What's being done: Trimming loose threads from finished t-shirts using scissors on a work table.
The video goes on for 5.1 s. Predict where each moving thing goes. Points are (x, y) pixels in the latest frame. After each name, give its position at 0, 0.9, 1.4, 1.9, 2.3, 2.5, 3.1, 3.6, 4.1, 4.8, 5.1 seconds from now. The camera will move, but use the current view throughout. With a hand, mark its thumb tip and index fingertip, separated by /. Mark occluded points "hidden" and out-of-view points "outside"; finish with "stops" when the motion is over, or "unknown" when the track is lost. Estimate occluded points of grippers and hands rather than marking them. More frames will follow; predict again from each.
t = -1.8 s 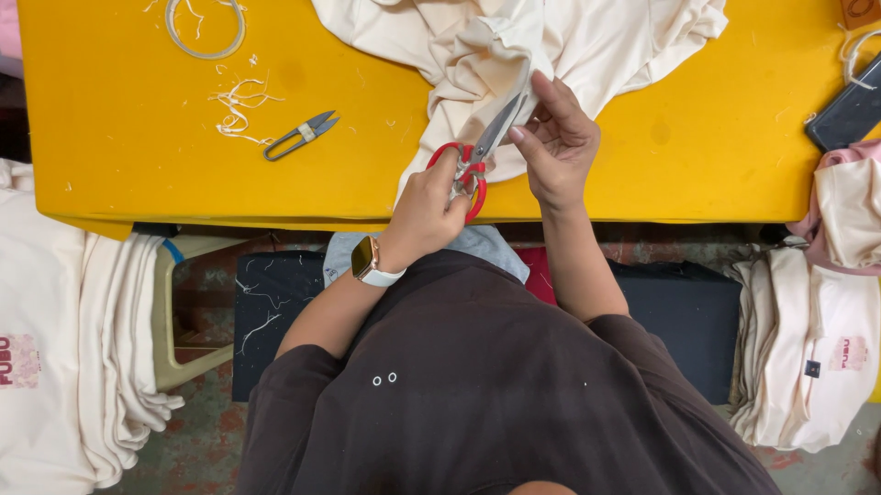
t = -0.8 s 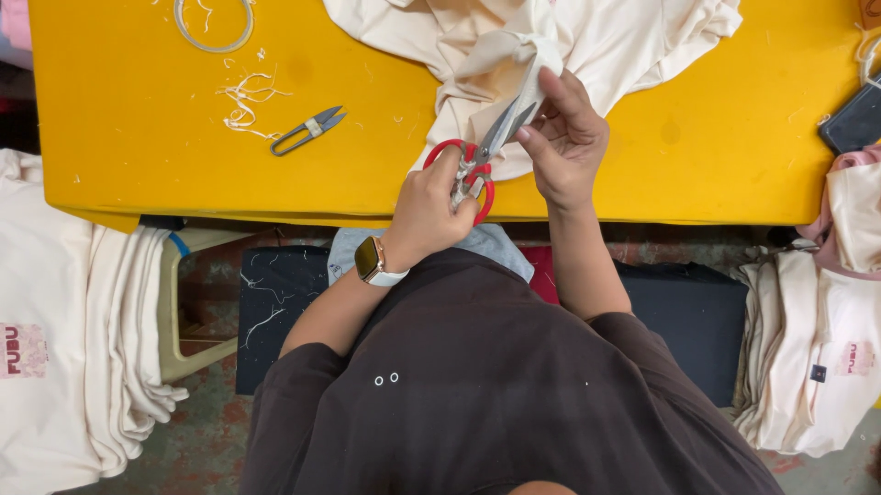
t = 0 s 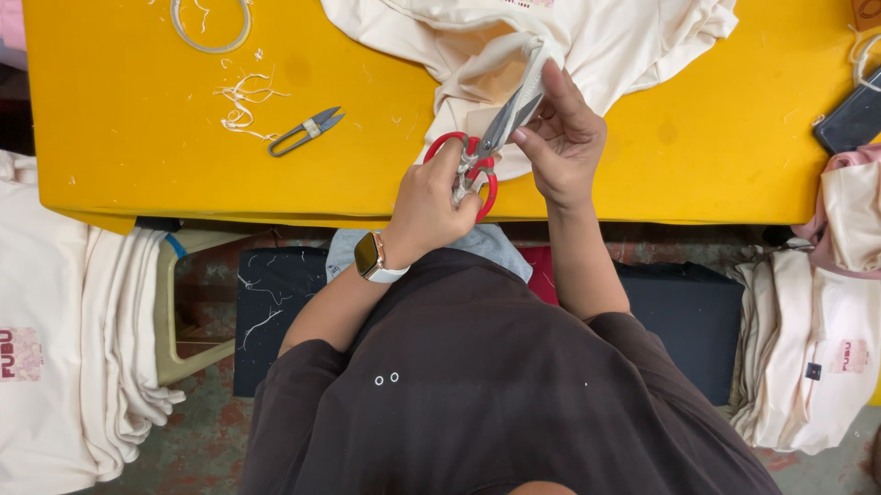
red-handled scissors: (478, 153) (481, 154) (482, 148) (480, 149) (479, 146) (479, 145) (465, 151) (480, 142) (584, 127) (618, 125) (608, 124)
cream FUBU t-shirt: (534, 48) (533, 46) (532, 46) (530, 46) (529, 47) (529, 48) (528, 47) (529, 48) (556, 23) (574, 30) (582, 26)
left hand: (469, 193)/(463, 163) (471, 188)/(473, 167) (474, 188)/(469, 163) (473, 182)/(475, 156) (472, 181)/(471, 151) (472, 180)/(474, 148) (457, 180)/(453, 167) (472, 177)/(468, 145) (556, 161)/(566, 137) (596, 150)/(601, 128) (589, 152)/(592, 130)
right hand: (513, 131)/(549, 67) (514, 131)/(550, 73) (509, 134)/(547, 76) (508, 135)/(544, 78) (504, 134)/(546, 76) (504, 134)/(543, 78) (523, 106)/(541, 59) (526, 109)/(557, 52) (630, 108)/(675, 65) (659, 113)/(700, 86) (658, 114)/(695, 85)

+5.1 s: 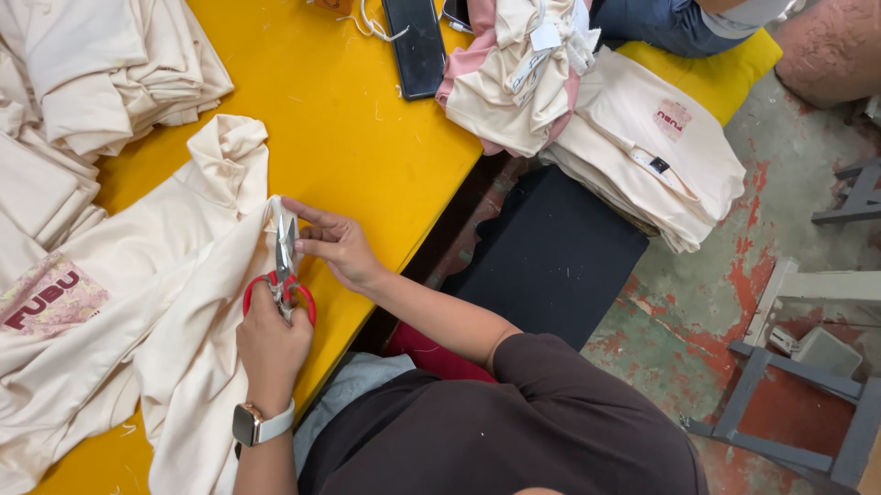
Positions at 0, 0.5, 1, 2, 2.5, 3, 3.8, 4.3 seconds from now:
red-handled scissors: (282, 279) (278, 286) (247, 293) (256, 306) (260, 311) (262, 316) (267, 313) (264, 307)
cream FUBU t-shirt: (138, 309) (141, 309) (117, 322) (129, 331) stops
left hand: (294, 312)/(278, 296) (292, 319)/(273, 299) (266, 330)/(239, 302) (267, 340)/(253, 318) (272, 343)/(258, 316) (272, 349)/(263, 322) (278, 344)/(268, 323) (279, 339)/(267, 323)
right hand: (291, 249)/(289, 202) (285, 254)/(282, 207) (258, 254)/(245, 203) (257, 267)/(244, 219) (255, 272)/(239, 228) (259, 268)/(246, 229) (263, 266)/(249, 234) (265, 277)/(250, 228)

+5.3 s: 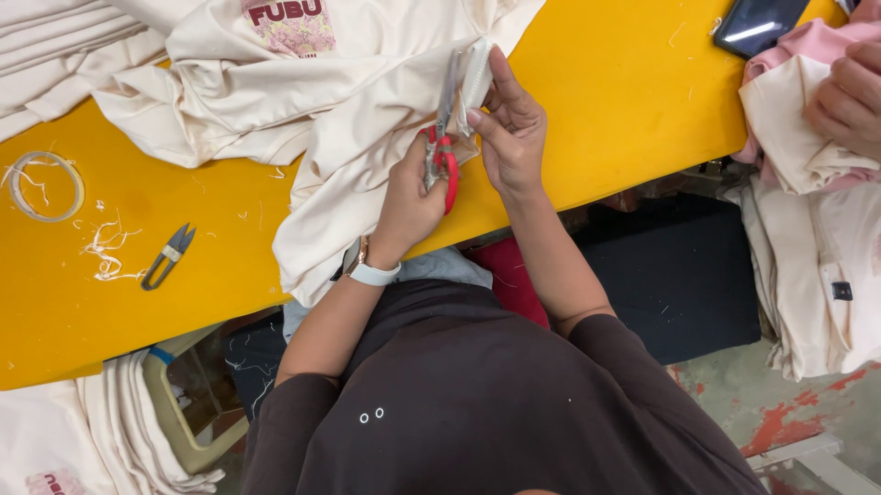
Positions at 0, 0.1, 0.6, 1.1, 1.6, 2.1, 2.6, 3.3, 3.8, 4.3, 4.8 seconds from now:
red-handled scissors: (439, 140) (437, 142) (379, 123) outside (142, 174) (0, 173) (26, 237) (32, 275) (43, 293) (50, 316) (177, 302)
cream FUBU t-shirt: (337, 89) (337, 90) (310, 89) (306, 159) (319, 143) (298, 104) (297, 123) (302, 102) (321, 93) (330, 91) (349, 97)
left hand: (443, 174)/(453, 143) (438, 177)/(440, 162) (389, 141)/(396, 107) outside (143, 198)/(136, 184) (57, 163)/(37, 169) (66, 236)/(62, 214) (44, 273)/(33, 226) (68, 289)/(40, 248) (88, 311)/(60, 270) (225, 302)/(213, 290)
right hand: (467, 116)/(496, 57) (467, 116)/(495, 58) (457, 109)/(462, 53) (430, 197)/(433, 195) (320, 279)/(309, 274) (599, 16)/outside (383, 92)/(407, 88) (463, 79)/(461, 13) (507, 19)/outside (223, 233)/(196, 201) (263, 197)/(264, 141)

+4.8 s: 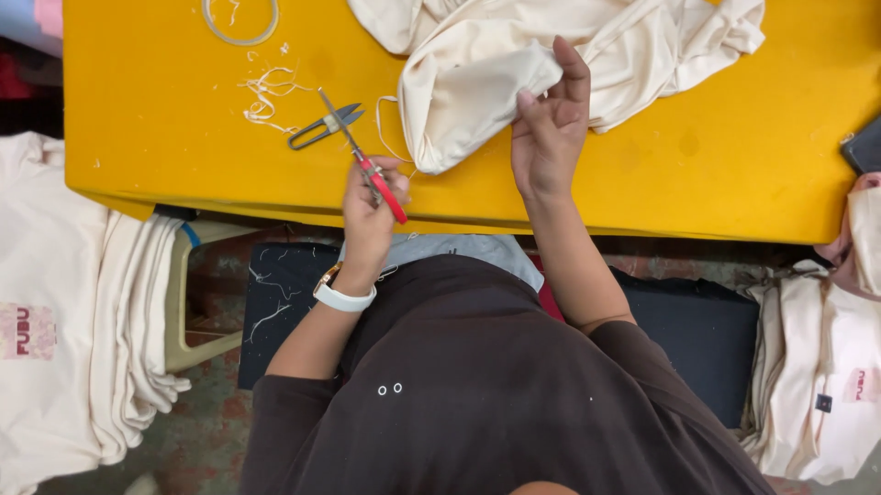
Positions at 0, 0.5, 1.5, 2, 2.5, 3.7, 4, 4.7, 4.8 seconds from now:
red-handled scissors: (363, 162) (485, 156) (549, 108) hidden hidden (513, 179) (497, 174) (508, 171) (507, 172)
cream FUBU t-shirt: (530, 66) (536, 61) (543, 18) (543, 18) (543, 18) (523, 68) (524, 77) stops
left hand: (407, 182)/(399, 166) (499, 190)/(491, 161) (556, 125)/(550, 110) unknown
right hand: (519, 96)/(562, 46) (548, 119)/(559, 90) (775, 273)/(792, 274) (709, 308)/(729, 327) (713, 306)/(736, 325) (554, 138)/(577, 98) (559, 147)/(589, 109) stops

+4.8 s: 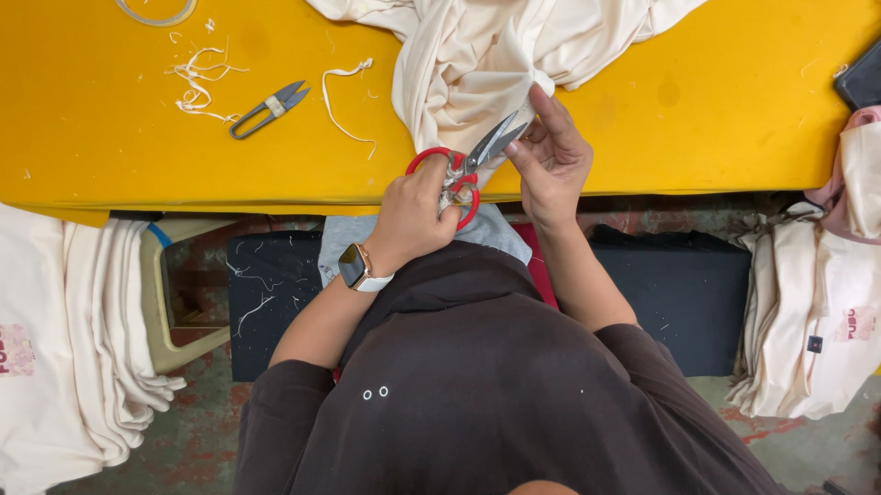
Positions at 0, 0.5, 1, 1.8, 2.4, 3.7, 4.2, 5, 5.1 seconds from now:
red-handled scissors: (461, 170) (459, 172) (461, 171) (470, 163) (471, 164) (457, 163) (444, 147) (448, 166) (451, 170)
left hand: (447, 204)/(448, 173) (443, 203)/(446, 181) (449, 207)/(456, 171) (460, 197)/(455, 172) (464, 196)/(457, 170) (447, 198)/(446, 166) (453, 177)/(450, 135) (456, 192)/(454, 166) (459, 197)/(457, 170)
right hand: (508, 143)/(538, 95) (510, 138)/(532, 101) (518, 137)/(541, 102) (504, 143)/(534, 94) (508, 142)/(539, 92) (506, 138)/(538, 86) (496, 144)/(528, 93) (509, 125)/(532, 83) (509, 125)/(535, 82)

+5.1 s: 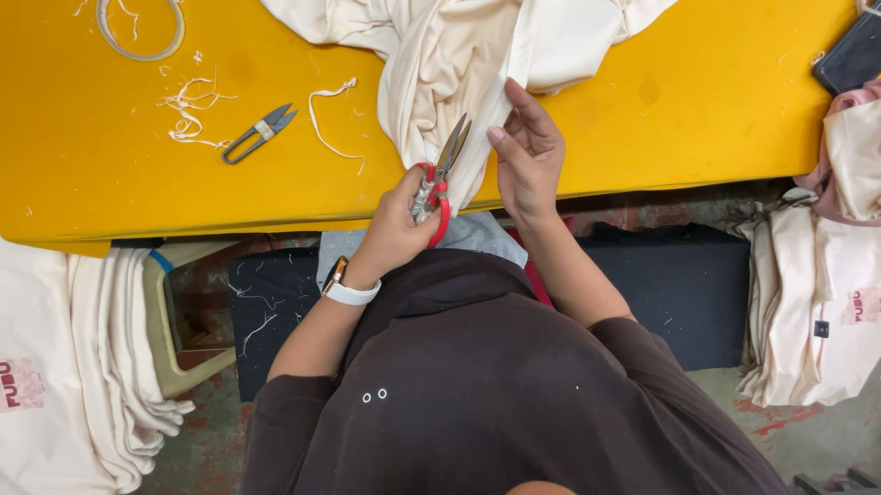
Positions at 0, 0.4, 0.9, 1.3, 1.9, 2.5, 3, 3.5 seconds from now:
red-handled scissors: (438, 179) (439, 181) (451, 176) (453, 180) (456, 181) (461, 179) stops
left hand: (447, 205)/(444, 179) (442, 206)/(431, 188) (450, 200)/(439, 183) (444, 213)/(448, 182) (447, 214)/(453, 183) (453, 212)/(457, 180) (461, 208)/(459, 172) (466, 198)/(450, 189)
right hand: (490, 132)/(512, 88) (496, 142)/(526, 95) (495, 147)/(528, 95) (510, 143)/(539, 103) (516, 145)/(529, 114) (505, 153)/(530, 110) (499, 152)/(532, 101) (502, 149)/(532, 99)

